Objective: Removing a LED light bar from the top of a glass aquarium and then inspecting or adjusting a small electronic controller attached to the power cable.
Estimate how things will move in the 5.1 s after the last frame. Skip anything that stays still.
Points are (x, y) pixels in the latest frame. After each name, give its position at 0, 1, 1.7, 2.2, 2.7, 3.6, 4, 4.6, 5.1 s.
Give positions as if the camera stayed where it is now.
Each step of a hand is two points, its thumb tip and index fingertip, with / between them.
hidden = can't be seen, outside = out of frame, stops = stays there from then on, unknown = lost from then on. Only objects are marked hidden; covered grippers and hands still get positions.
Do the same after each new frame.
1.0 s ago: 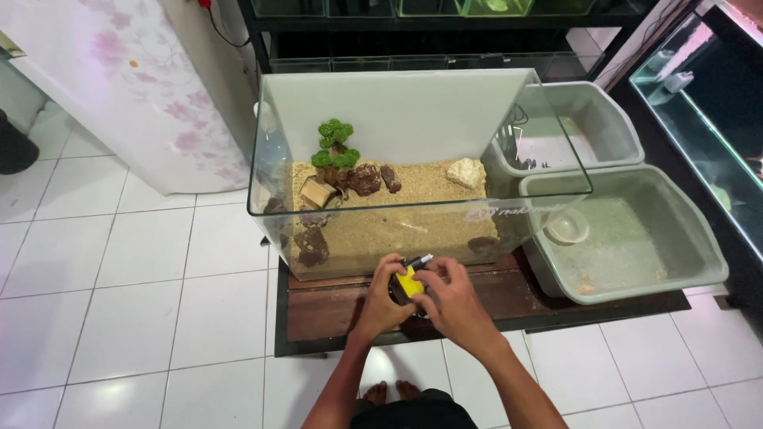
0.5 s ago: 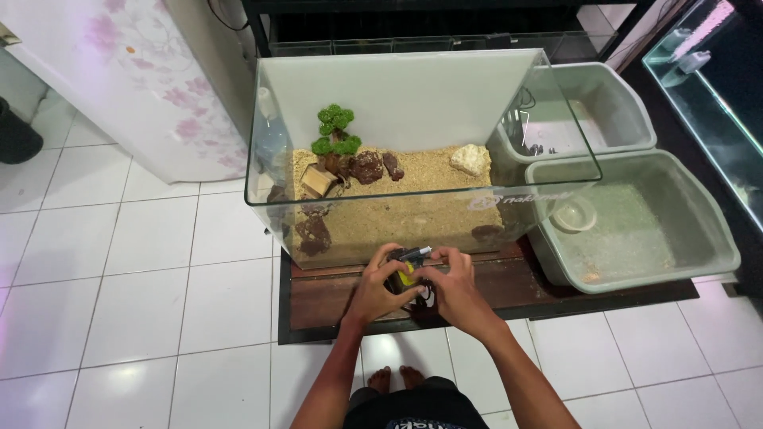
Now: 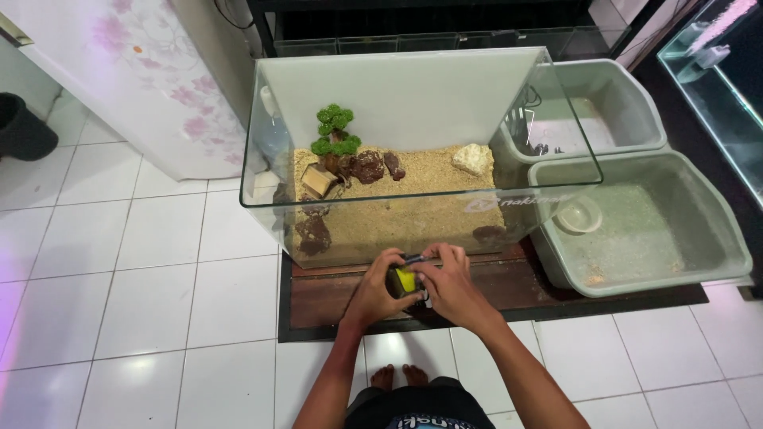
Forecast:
small black aquarium filter with yellow sponge and power cord: (405, 279) (410, 281) (398, 273) (408, 286) (401, 292) (411, 278) (483, 299) (637, 268) (690, 195)
white plastic filter lid: (426, 302) (426, 302) (433, 299) (442, 284) (417, 287) (402, 266) (477, 273) (612, 249) (668, 181)
left hand: (420, 298)/(404, 265) (426, 296)/(410, 274) (412, 290)/(395, 258) (423, 308)/(413, 257) (426, 318)/(415, 259) (422, 291)/(406, 256) (478, 285)/(479, 268) (625, 261)/(605, 240) (685, 193)/(658, 175)
right hand: (424, 276)/(416, 275) (416, 274)/(423, 268) (432, 310)/(428, 286) (453, 287)/(450, 274) (415, 276)/(423, 266) (401, 305)/(407, 287) (513, 322)/(501, 314) (612, 288)/(687, 264) (635, 220)/(714, 182)

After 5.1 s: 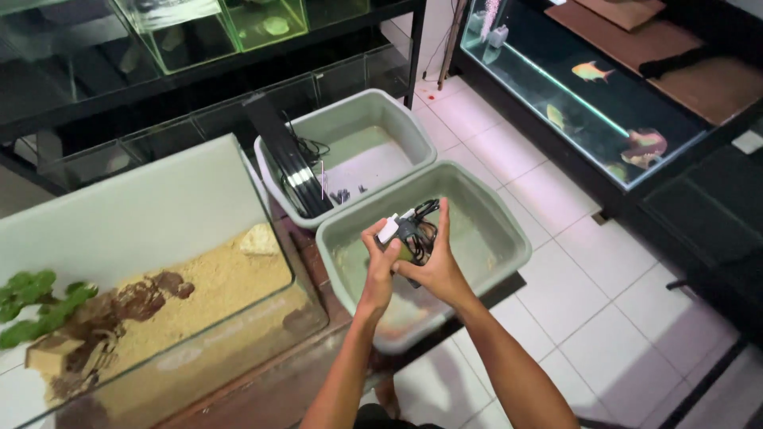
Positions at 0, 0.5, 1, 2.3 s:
small black aquarium filter with yellow sponge and power cord: (408, 240) (367, 165) (339, 163) (336, 158)
white plastic filter lid: (389, 230) (350, 164) (329, 155) hidden
left hand: (400, 240)/(388, 220) (358, 152)/(344, 160) (340, 149)/(328, 161) (384, 154)/(385, 148)
right hand: (392, 268)/(448, 202) (363, 174)/(379, 133) (334, 160)/(346, 141) (389, 162)/(384, 157)

